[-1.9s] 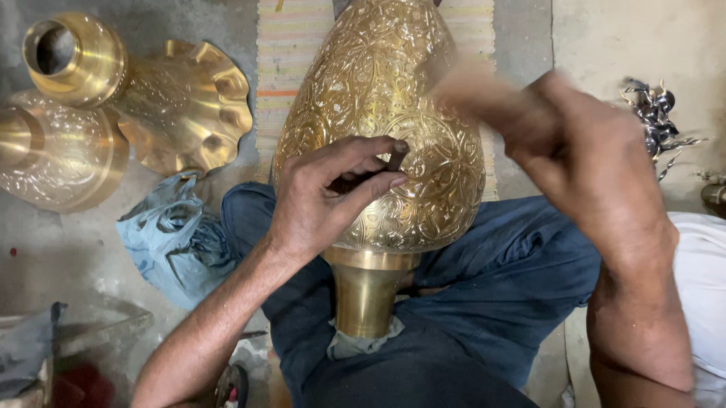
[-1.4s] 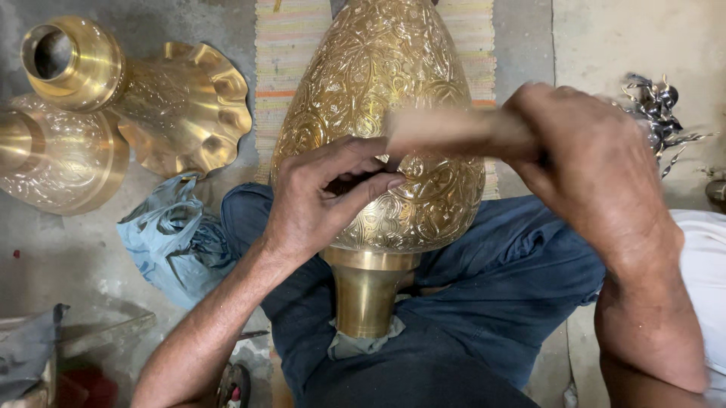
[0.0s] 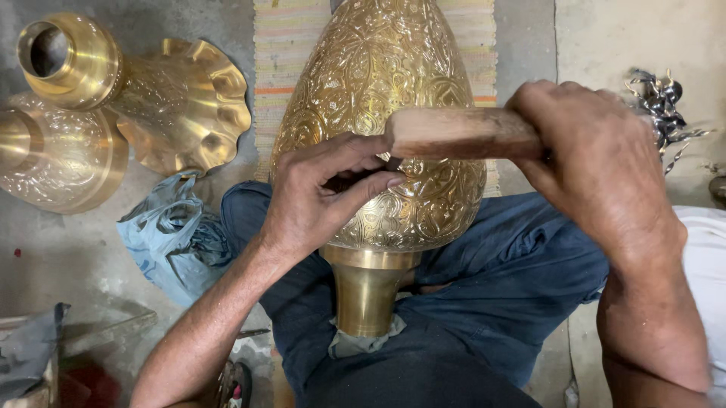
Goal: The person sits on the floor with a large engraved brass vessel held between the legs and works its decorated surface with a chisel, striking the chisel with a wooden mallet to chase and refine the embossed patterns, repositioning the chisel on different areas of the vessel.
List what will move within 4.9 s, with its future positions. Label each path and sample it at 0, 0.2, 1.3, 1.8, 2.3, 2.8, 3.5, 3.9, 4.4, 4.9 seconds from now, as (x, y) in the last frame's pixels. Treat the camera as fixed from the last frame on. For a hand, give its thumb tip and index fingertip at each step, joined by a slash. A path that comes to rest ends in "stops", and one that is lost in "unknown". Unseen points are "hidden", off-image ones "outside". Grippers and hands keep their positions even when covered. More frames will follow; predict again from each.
wooden mallet: (482, 134) (481, 135) (508, 111) (525, 95) (506, 94) (517, 74) (517, 93) (495, 113) (524, 68) (519, 70)
small metal chisel: (394, 163) (395, 162) (400, 159) (399, 159) (401, 159) (401, 152) (390, 145) stops
right hand: (513, 141)/(532, 107) (505, 143)/(529, 117) (515, 144)/(527, 126) (519, 137)/(542, 112) (508, 143)/(539, 115) (513, 137)/(543, 109) (524, 132)/(542, 99) (516, 136)/(522, 92) (494, 131)/(514, 99) (498, 129)/(525, 100)

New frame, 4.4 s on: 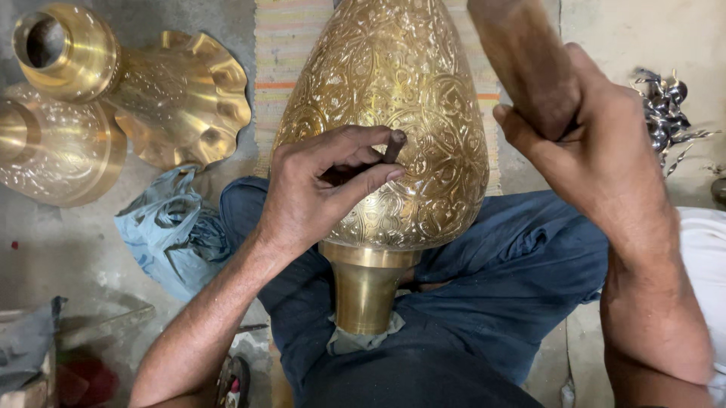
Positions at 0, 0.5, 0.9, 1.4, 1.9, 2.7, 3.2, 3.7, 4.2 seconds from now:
wooden mallet: (531, 66) (526, 69) (497, 118) (485, 118) (480, 75) (475, 49) (481, 52) (508, 41) (485, 76)
small metal chisel: (394, 148) (394, 147) (394, 149) (372, 147) (370, 157) (375, 159) (379, 160) (379, 160) (382, 165)
left hand: (392, 174)/(389, 137) (394, 173)/(390, 135) (393, 174)/(391, 137) (382, 170)/(370, 135) (384, 180)/(365, 148) (386, 182)/(369, 149) (387, 181)/(371, 146) (387, 183)/(373, 146) (387, 187)/(374, 156)
right hand: (499, 131)/(520, 98) (503, 128)/(531, 99) (514, 132)/(536, 105) (506, 142)/(519, 111) (503, 82)/(504, 49) (492, 101)/(503, 57) (505, 110)/(520, 63) (500, 87)/(523, 62) (510, 126)/(520, 84)

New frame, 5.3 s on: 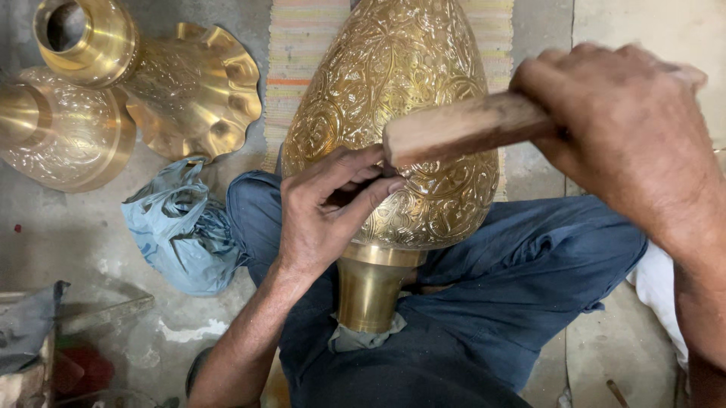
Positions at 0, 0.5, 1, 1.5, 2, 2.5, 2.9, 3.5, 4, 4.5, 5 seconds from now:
wooden mallet: (493, 121) (488, 125) (502, 93) (512, 72) (486, 127) (521, 69) (485, 124) (484, 131) (508, 66) (486, 106) (479, 120)
small metal chisel: (389, 169) (390, 174) (391, 163) (389, 163) (389, 171) (392, 164) (389, 170) (390, 173) (389, 163) (391, 165) (365, 176)
left hand: (395, 187)/(384, 152) (396, 192)/(387, 158) (394, 188)/(384, 153) (391, 187)/(380, 151) (395, 189)/(385, 156) (395, 187)/(387, 151) (394, 189)/(384, 154) (394, 191)/(385, 155) (390, 187)/(380, 153) (395, 189)/(382, 159) (376, 189)/(363, 167)
right hand: (527, 131)/(542, 93) (524, 133)/(534, 96) (515, 136)/(526, 96) (514, 120)/(539, 88) (523, 136)/(533, 96) (519, 129)/(543, 88) (519, 138)/(529, 98) (519, 142)/(535, 100) (509, 135)/(530, 95) (513, 133)/(536, 98) (511, 137)/(522, 103)

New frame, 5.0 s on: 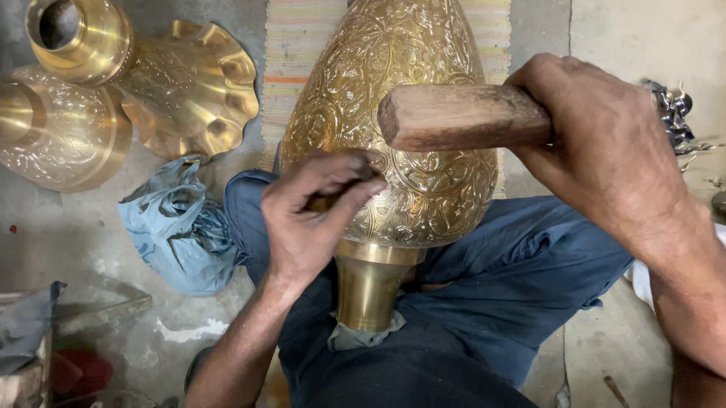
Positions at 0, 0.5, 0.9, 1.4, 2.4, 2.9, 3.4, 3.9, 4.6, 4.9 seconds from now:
wooden mallet: (476, 117) (479, 128) (501, 94) (490, 97) (476, 145) (483, 149) (483, 149) (482, 141) (476, 111) (490, 76)
small metal chisel: (363, 173) (378, 173) (380, 164) (381, 166) (376, 178) (370, 180) (372, 179) (370, 161) stops
left hand: (374, 187)/(361, 165) (387, 190)/(380, 160) (384, 187)/(378, 151) (386, 190)/(380, 163) (386, 194)/(384, 156) (384, 194)/(384, 156) (386, 195)/(385, 157) (381, 186)/(381, 150) (379, 181)/(368, 147) (379, 186)/(368, 152)
right hand: (509, 133)/(520, 100) (511, 126)/(521, 98) (495, 137)/(512, 101) (494, 143)/(510, 111) (508, 151)/(522, 117) (514, 148)/(524, 125) (510, 152)/(527, 127) (517, 143)/(527, 118) (507, 124)/(523, 94) (495, 134)/(513, 100)

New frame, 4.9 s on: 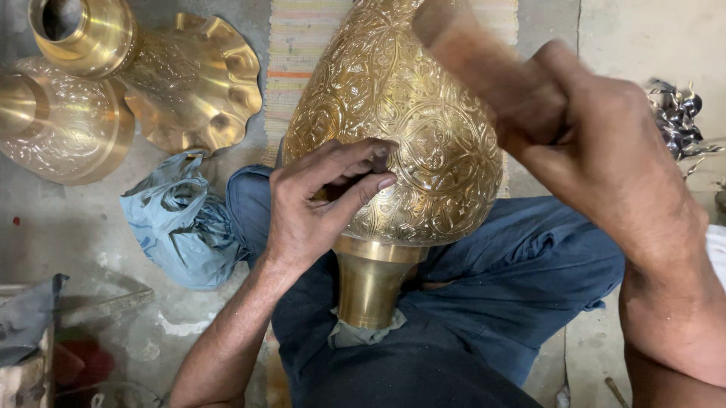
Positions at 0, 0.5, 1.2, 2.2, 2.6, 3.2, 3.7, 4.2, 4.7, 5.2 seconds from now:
wooden mallet: (499, 74) (483, 113) (475, 131) (505, 82) (499, 107) (484, 135) (481, 121) (498, 118) stops
small metal chisel: (380, 160) (379, 156) (374, 167) (379, 159) (380, 162) (311, 137) (390, 151) stops
left hand: (383, 184)/(373, 149) (382, 182)/(373, 146) (382, 185)/(374, 152) (382, 184)/(379, 144) (381, 185)/(380, 146) (322, 150)/(307, 124) (387, 173)/(391, 137) stops
right hand: (502, 132)/(521, 99) (509, 124)/(526, 96) (509, 133)/(528, 104) (505, 136)/(531, 98) (521, 144)/(528, 111) (518, 153)/(530, 127) (506, 145)/(520, 107) (516, 134)/(539, 108) stops

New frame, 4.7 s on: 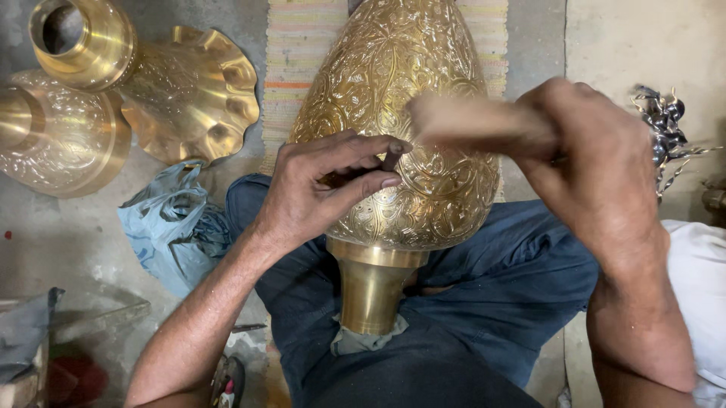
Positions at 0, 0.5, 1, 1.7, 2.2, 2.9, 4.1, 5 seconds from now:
wooden mallet: (496, 127) (496, 128) (497, 119) (484, 143) (485, 149) (553, 100) (430, 137) (527, 125)
small metal chisel: (391, 158) (391, 159) (391, 160) (387, 165) (388, 167) (396, 162) (273, 158) (325, 169)
left hand: (388, 182)/(391, 144) (387, 183)/(388, 148) (386, 182)/(388, 146) (383, 183)/(387, 149) (384, 185)/(388, 149) (384, 185)/(393, 147) (293, 159)/(273, 129) (339, 179)/(319, 149)
right hand: (510, 142)/(530, 119) (514, 138)/(534, 116) (511, 140)/(528, 113) (510, 150)/(526, 123) (518, 155)/(530, 126) (511, 145)/(536, 119) (421, 192)/(469, 122) (498, 158)/(530, 142)

